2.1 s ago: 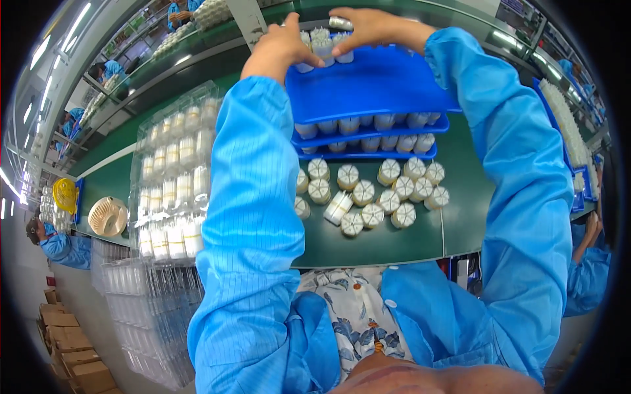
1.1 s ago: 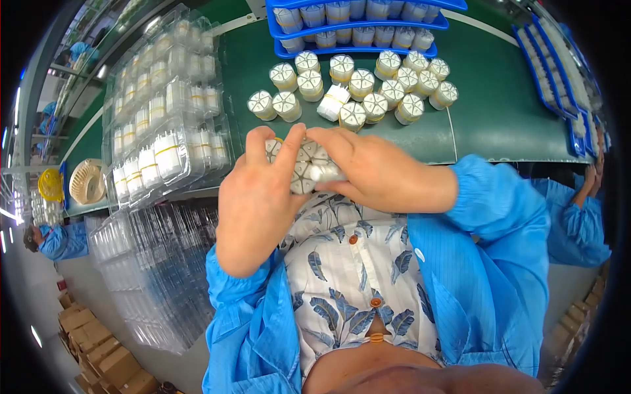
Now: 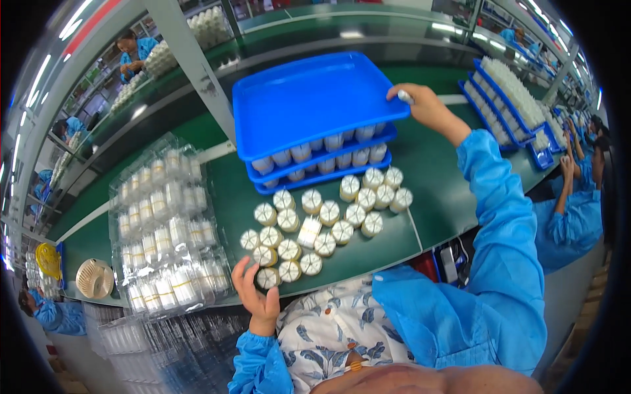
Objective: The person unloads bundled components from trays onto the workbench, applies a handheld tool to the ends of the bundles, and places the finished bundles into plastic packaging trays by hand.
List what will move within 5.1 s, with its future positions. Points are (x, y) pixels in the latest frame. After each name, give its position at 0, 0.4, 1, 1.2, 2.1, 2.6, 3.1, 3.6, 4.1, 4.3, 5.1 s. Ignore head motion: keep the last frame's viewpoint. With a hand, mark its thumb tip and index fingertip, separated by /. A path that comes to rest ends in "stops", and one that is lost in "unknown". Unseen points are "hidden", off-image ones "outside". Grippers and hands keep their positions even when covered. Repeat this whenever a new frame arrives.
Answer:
handheld blade tool with taped handle: (405, 97) (551, 84) hidden hidden (356, 270) (379, 251) (400, 258) (402, 246) (411, 240) (401, 242) (396, 234)
blue plastic tray: (317, 100) outside hidden hidden hidden hidden hidden hidden hidden hidden hidden
white bundle with yellow band: (268, 278) (268, 278) (268, 278) (268, 278) (270, 275) (315, 288) (351, 265) (358, 254) stops
left hand: (277, 285)/(257, 265) (266, 284)/(257, 265) (276, 291)/(262, 269) (288, 293)/(268, 271) (284, 278)/(263, 266) (330, 291)/(313, 274) (354, 273)/(347, 252) (358, 267)/(356, 241) (362, 269)/(354, 243) stops
right hand: (400, 102)/(391, 97) (522, 73)/(521, 56) outside outside (335, 275)/(341, 267) (363, 252)/(361, 254) (381, 256)/(380, 257) (374, 247)/(377, 247) (383, 238)/(385, 242) (373, 243)/(376, 245) (371, 235)/(375, 241)

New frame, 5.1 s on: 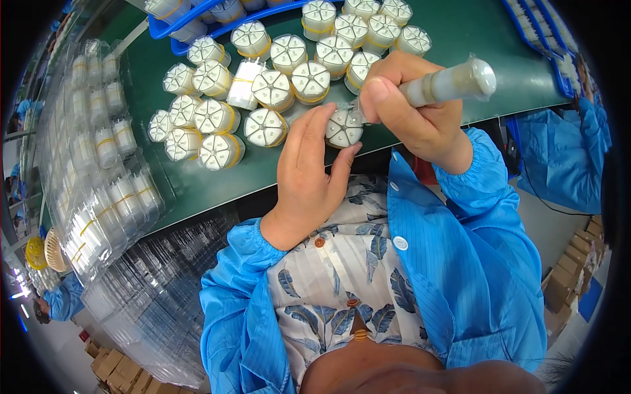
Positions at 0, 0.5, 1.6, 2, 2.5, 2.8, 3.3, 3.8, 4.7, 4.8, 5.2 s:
handheld blade tool with taped handle: (419, 92) (437, 96) (407, 84) (404, 70) (467, 75) (427, 131) (393, 176) (397, 161) (432, 156) (441, 154) (454, 134)
white bundle with yellow band: (344, 128) (341, 128) (334, 128) (332, 126) (330, 132) (332, 143) (314, 163) (41, 248) hidden hidden hidden
white bundle with yellow band: (266, 128) (266, 128) (266, 128) (266, 128) (266, 128) (266, 128) (266, 128) (266, 128) (255, 130) (261, 122) (327, 134)
left hand: (350, 145)/(333, 105) (348, 144)/(331, 108) (338, 145)/(310, 99) (335, 149)/(312, 100) (336, 151)/(304, 99) (312, 154)/(308, 96) (292, 181)/(286, 105) (40, 241)/(28, 247) (256, 159)/(234, 126) (266, 149)/(249, 114) (334, 154)/(316, 114)
right hand: (369, 88)/(375, 101) (376, 89)/(385, 100) (356, 89)/(363, 102) (350, 77)/(355, 93) (426, 66)/(415, 77) (380, 149)/(387, 140) (342, 195)/(350, 168) (366, 165)/(360, 157) (389, 153)/(390, 149) (399, 152)/(401, 148) (401, 124)/(402, 125)

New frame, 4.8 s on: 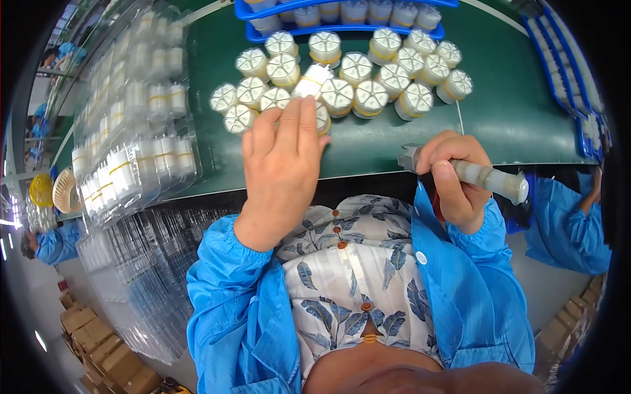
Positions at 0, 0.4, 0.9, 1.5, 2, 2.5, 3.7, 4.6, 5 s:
handheld blade tool with taped handle: (464, 171) (477, 154) (447, 122) (438, 114) (447, 106) (440, 107) (405, 92) (423, 164) (417, 161)
white bundle with yellow band: (317, 118) (370, 143) (372, 142) (366, 142) (361, 145) (361, 145) (356, 144) (65, 214) hidden
left hand: (315, 143)/(313, 106) (373, 162)/(367, 122) (377, 159)/(370, 120) (371, 158)/(358, 111) (371, 159)/(344, 110) (367, 158)/(341, 107) (359, 163)/(342, 118) (77, 211)/(61, 210) (72, 209)/(69, 206)
right hand: (432, 164)/(434, 162) (438, 140)/(438, 141) (395, 117)/(400, 120) (390, 105)/(398, 119) (396, 100)/(402, 113) (387, 103)/(392, 115) (360, 103)/(368, 111) (391, 164)/(398, 159) (385, 154)/(388, 153)

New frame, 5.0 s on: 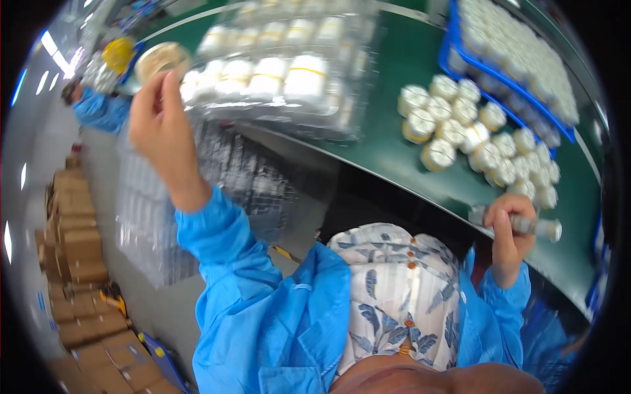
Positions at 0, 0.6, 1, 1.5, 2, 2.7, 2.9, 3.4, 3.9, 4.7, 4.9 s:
handheld blade tool with taped handle: (517, 224) (540, 219) (540, 200) (544, 197) (524, 187) (546, 212) (534, 196) (525, 199) (526, 189) (525, 187) (536, 184)
white bundle with yellow band: (439, 155) (454, 187) (469, 186) (469, 181) (468, 184) (468, 192) (468, 191) (465, 192) (465, 191) (461, 191) (459, 189)
left hand: (178, 80)/(172, 75) (453, 196)/(462, 163) (469, 205)/(478, 169) (469, 200)/(480, 163) (466, 200)/(471, 169) (468, 204)/(482, 173) (468, 204)/(480, 168) (467, 206)/(479, 176) (466, 206)/(477, 170) (459, 204)/(473, 164) (458, 204)/(470, 159)
right hand: (500, 209)/(501, 209) (524, 204)/(522, 207) (515, 178)/(513, 184) (522, 172)/(519, 181) (501, 165)/(500, 176) (530, 184)/(524, 195) (513, 173)/(512, 186) (508, 177)/(506, 189) (504, 171)/(503, 180) (504, 170)/(502, 181) (514, 165)/(512, 177)

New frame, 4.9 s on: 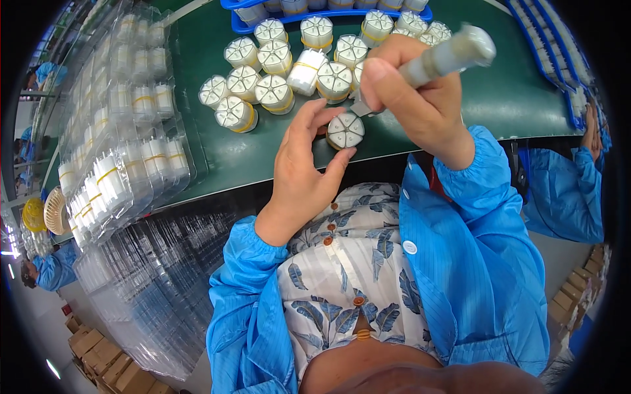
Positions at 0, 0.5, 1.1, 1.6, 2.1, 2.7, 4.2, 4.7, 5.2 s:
handheld blade tool with taped handle: (418, 71) (401, 68) (430, 115) (430, 118) (429, 119) (433, 92) (440, 85) (404, 82) (405, 71)
white bundle with yellow band: (345, 131) (346, 129) (291, 142) (88, 128) stops
white bundle with yellow band: (236, 113) (236, 113) (236, 113) (236, 113) (235, 114) (347, 121) (346, 131) (347, 131) (341, 132)
left hand: (349, 150)/(322, 99) (345, 150)/(336, 106) (271, 173)/(232, 116) (56, 128)/(38, 134) (245, 125)/(223, 99) (363, 140)/(342, 100) (358, 150)/(332, 103) (355, 149)/(339, 112) (351, 148)/(328, 115)
right hand: (364, 72)/(376, 86) (362, 73)/(368, 89) (397, 112)/(396, 116) (397, 112)/(399, 117) (392, 118)/(397, 123) (383, 85)/(388, 95) (392, 70)/(400, 94) (354, 83)/(368, 102) (353, 74)/(368, 91)

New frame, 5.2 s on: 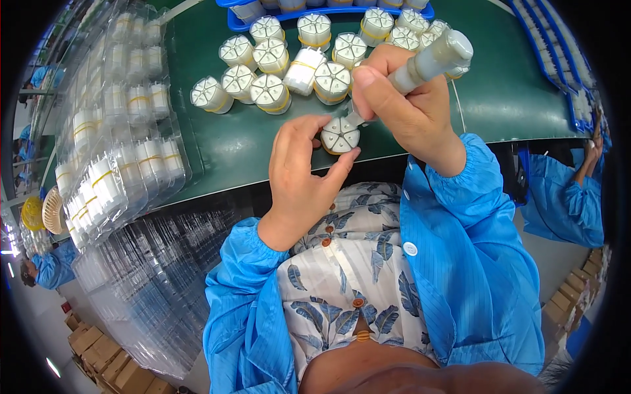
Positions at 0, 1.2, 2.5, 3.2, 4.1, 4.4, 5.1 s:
handheld blade tool with taped handle: (408, 76) (447, 79) (428, 130) (448, 139) (387, 98) (401, 87) (381, 76)
white bundle with yellow band: (340, 136) (319, 133) (47, 164) hidden hidden hidden hidden
white bundle with yellow band: (270, 94) (270, 94) (270, 94) (281, 103) (326, 132) stops
left hand: (350, 152)/(327, 118) (322, 150)/(300, 109) (40, 159)/(34, 163) (294, 117)/(278, 81) (341, 148)/(318, 113) (339, 150)/(316, 113) (334, 148)/(308, 119)
right hand: (354, 79)/(369, 96) (392, 72)/(391, 94) (391, 119)/(395, 138) (402, 126)/(409, 139) (333, 93)/(344, 108) (338, 85)/(354, 101) (328, 80)/(343, 96)

